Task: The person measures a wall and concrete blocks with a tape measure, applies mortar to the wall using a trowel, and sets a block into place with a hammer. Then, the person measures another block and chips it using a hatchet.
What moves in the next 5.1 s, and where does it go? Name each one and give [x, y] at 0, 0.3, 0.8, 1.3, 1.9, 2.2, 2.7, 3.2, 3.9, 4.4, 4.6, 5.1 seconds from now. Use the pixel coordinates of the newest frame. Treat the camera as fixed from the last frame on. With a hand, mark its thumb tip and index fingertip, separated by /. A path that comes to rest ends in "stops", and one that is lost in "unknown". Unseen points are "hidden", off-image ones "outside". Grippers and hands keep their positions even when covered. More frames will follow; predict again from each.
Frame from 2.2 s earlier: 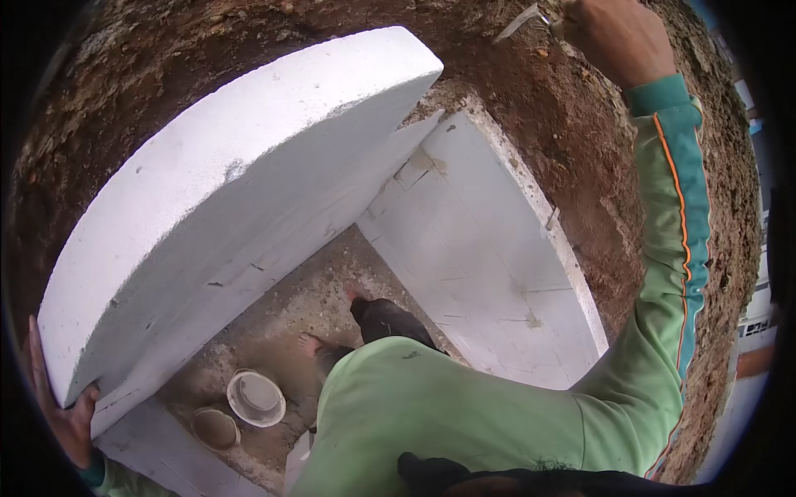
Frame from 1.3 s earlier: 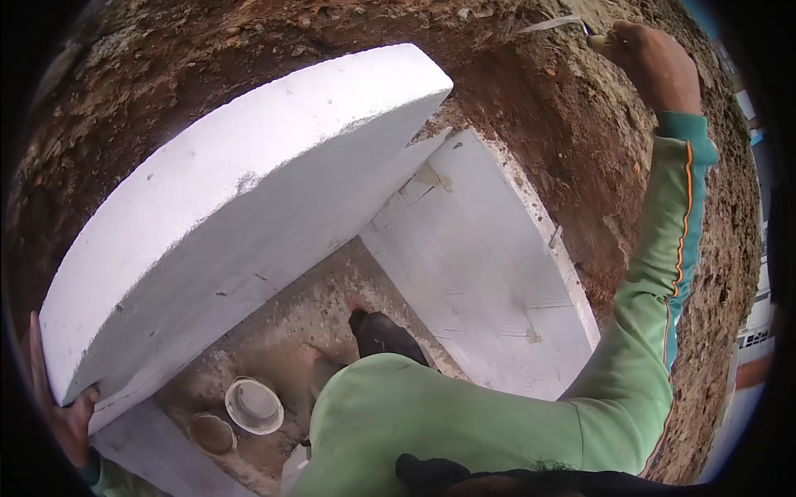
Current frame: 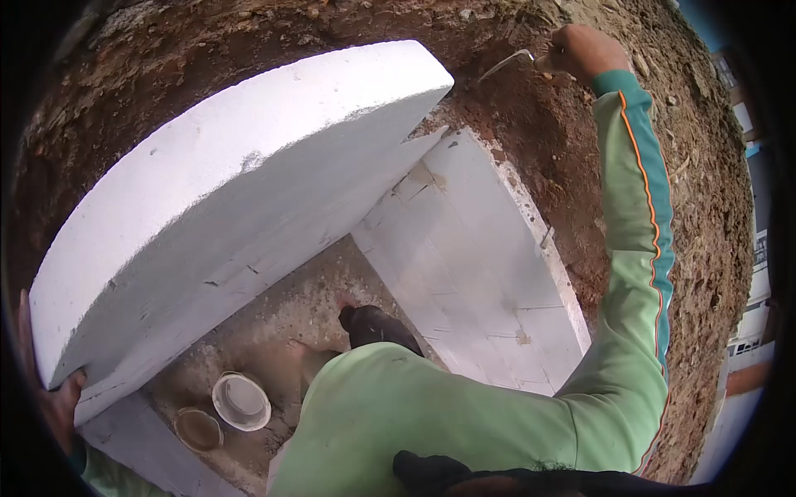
steel trowel with wooden handle: [519, 56] [490, 63] [510, 49] [489, 82] [539, 127] [498, 119] [479, 146] [493, 180] [505, 222] [470, 152] [511, 199] [480, 245]
large white concrete block: hidden hidden hidden hidden [234, 198] [233, 195] [234, 191] [235, 190] [253, 184] [249, 183] [247, 183] [265, 179]
right hand: [550, 58]/[566, 54] [522, 65]/[530, 54] [530, 64]/[539, 55] [518, 84]/[517, 84] [564, 146]/[572, 152] [516, 147]/[514, 149] [517, 175]/[513, 173] [533, 206]/[531, 207] [532, 263]/[531, 260] [499, 197]/[503, 190] [539, 237]/[537, 235] [462, 284]/[474, 279]

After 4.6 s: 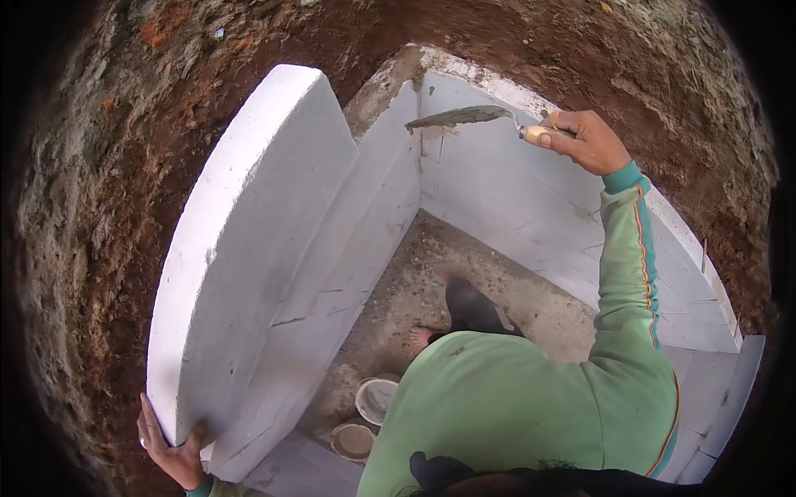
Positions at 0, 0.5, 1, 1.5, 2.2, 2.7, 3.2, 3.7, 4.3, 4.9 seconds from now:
steel trowel with wooden handle: [489, 116] [513, 169] [356, 76] [414, 4] [440, 1] outside [509, 61] [403, 272] [388, 445] [498, 489]
large white concrete block: [246, 251] [239, 249] [245, 242] [261, 194] [301, 145] [302, 143] [305, 133] [239, 180] stops
left hand: [203, 428]/[140, 398] [204, 421]/[145, 394] [208, 430]/[140, 397] [210, 407]/[129, 373] [240, 229]/[178, 185] [205, 237]/[170, 226] [214, 252]/[153, 266] [299, 351]/[251, 363] [399, 416]/[397, 407] [487, 469]/[493, 482]
right hand: [539, 139]/[543, 136] [513, 216]/[526, 205] [362, 145]/[378, 107] [369, 21]/[393, 7] [417, 16]/outside [397, 28]/[420, 18] [455, 102]/[470, 99] [413, 300]/[412, 284] [418, 409]/[402, 415] [417, 362]/[409, 357]

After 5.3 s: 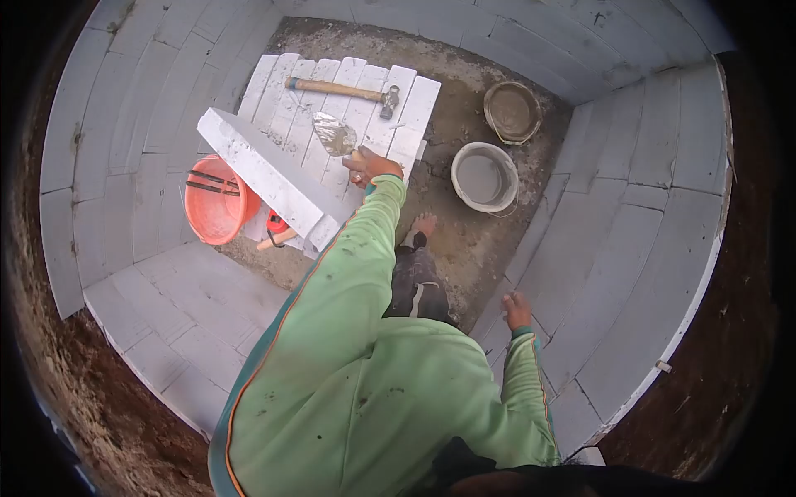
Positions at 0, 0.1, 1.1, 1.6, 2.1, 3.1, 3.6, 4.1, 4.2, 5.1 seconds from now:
large white concrete block: [587, 457] [587, 457] [587, 457] [587, 457] [587, 457] [537, 486] [546, 484] [551, 485] [549, 488] [543, 490]
ball-peen hammer with blue-taped wooden handle: [345, 91] [345, 91] [445, 157] [503, 478] outside outside outside outside outside outside
left hand: [386, 161]/[363, 146] [395, 136]/[370, 111] [462, 181]/[459, 158] [526, 491]/[533, 490] outside outside outside outside outside outside
right hand: [505, 297]/[506, 293] [506, 309]/[504, 308] [481, 335]/[489, 327] [492, 440]/[498, 439] [487, 475]/[482, 477] outside outside outside outside outside

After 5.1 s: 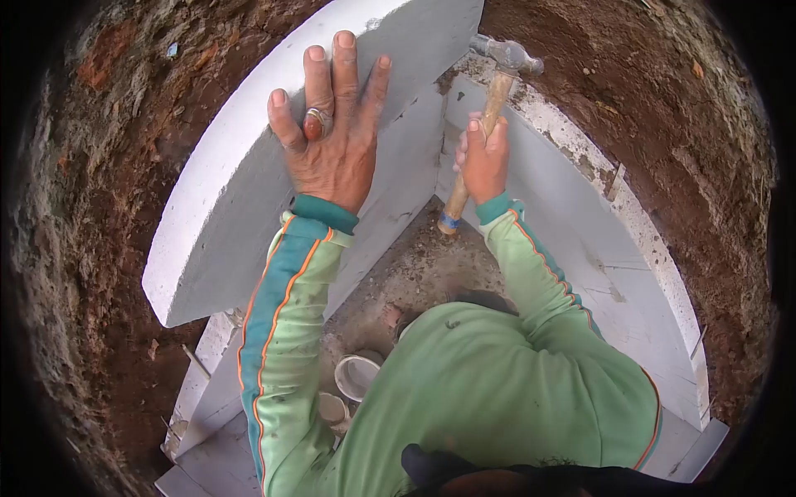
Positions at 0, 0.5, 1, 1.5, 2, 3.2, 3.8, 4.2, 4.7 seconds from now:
ball-peen hammer with blue-taped wooden handle: [484, 130] [476, 102] outside [399, 17] [391, 32] [423, 264] [398, 368] [381, 408] [384, 436]
left hand: [334, 119]/[379, 68] [342, 117]/[383, 62] [336, 119]/[382, 60] [343, 128]/[375, 68] [367, 219]/[356, 182] [420, 396]/[399, 400] [429, 416]/[416, 428] [432, 459]/[421, 474] [444, 448]/[452, 470]
right hand: [468, 118]/[467, 117] [464, 117]/[466, 109] [468, 27]/outside [445, 36]/outside [452, 30]/outside [420, 274]/[415, 263] [406, 362]/[398, 361] [380, 403]/[374, 403] [385, 437]/[380, 441]

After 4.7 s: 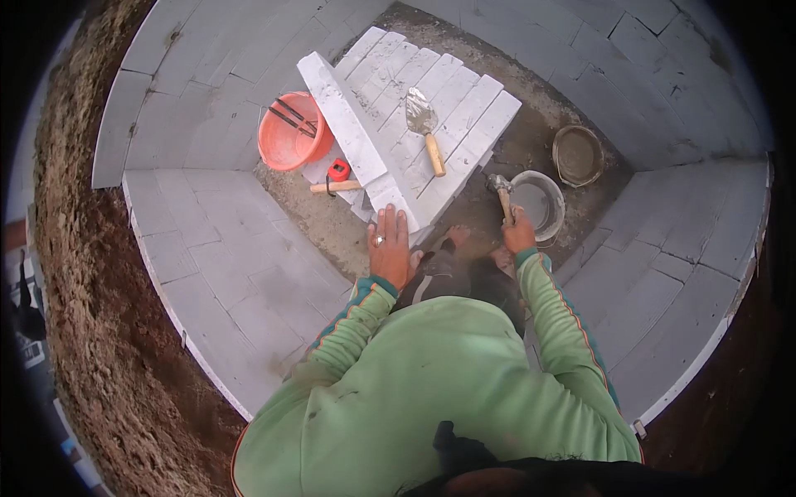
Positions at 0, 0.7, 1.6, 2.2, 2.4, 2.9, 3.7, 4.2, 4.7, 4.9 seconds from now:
ball-peen hammer with blue-taped wooden handle: [506, 209] [459, 141] stops
red tape measure: [338, 170] [338, 170] [338, 170] [338, 170] [338, 170] [338, 170] [340, 167] [330, 191] [396, 291] [423, 303]
left hand: [419, 255]/[402, 216] [424, 265]/[401, 220] [387, 173]/[388, 146] [384, 168]/[386, 146] [381, 166]/[380, 143] [353, 240]/[358, 227] [351, 179]/[345, 160] [342, 189]/[342, 189] [398, 302]/[413, 280] [424, 321]/[445, 292]
right hand: [504, 224]/[511, 206] [454, 190]/[458, 166] [408, 347]/[411, 347] [455, 320]/[458, 319] [441, 314]/[446, 313] [448, 324]/[453, 324] [451, 335]/[458, 332] [428, 352]/[433, 348] [438, 307]/[440, 301] [429, 312]/[435, 301]

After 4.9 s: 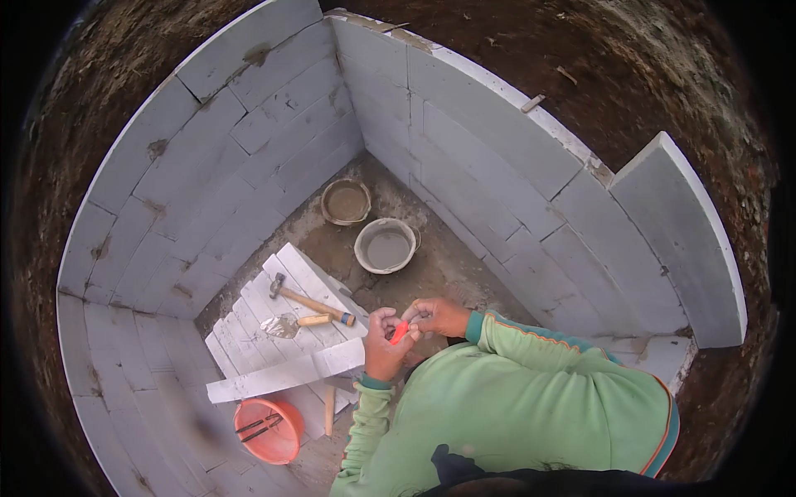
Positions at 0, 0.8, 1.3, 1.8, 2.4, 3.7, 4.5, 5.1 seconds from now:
red tape measure: [399, 332] [425, 191] [437, 164] [403, 156] [411, 45] [451, 35] stops
left hand: [416, 332]/[395, 313] [399, 221]/[400, 220] [430, 192]/[430, 193] [412, 179]/[414, 180] [409, 65]/[412, 63] [460, 54]/[460, 53] stops
right hand: [411, 328]/[406, 323] [513, 214]/[520, 212] [528, 195]/[531, 194] [477, 185]/[475, 188] [567, 144]/[561, 151] [592, 146]/[590, 153] stops

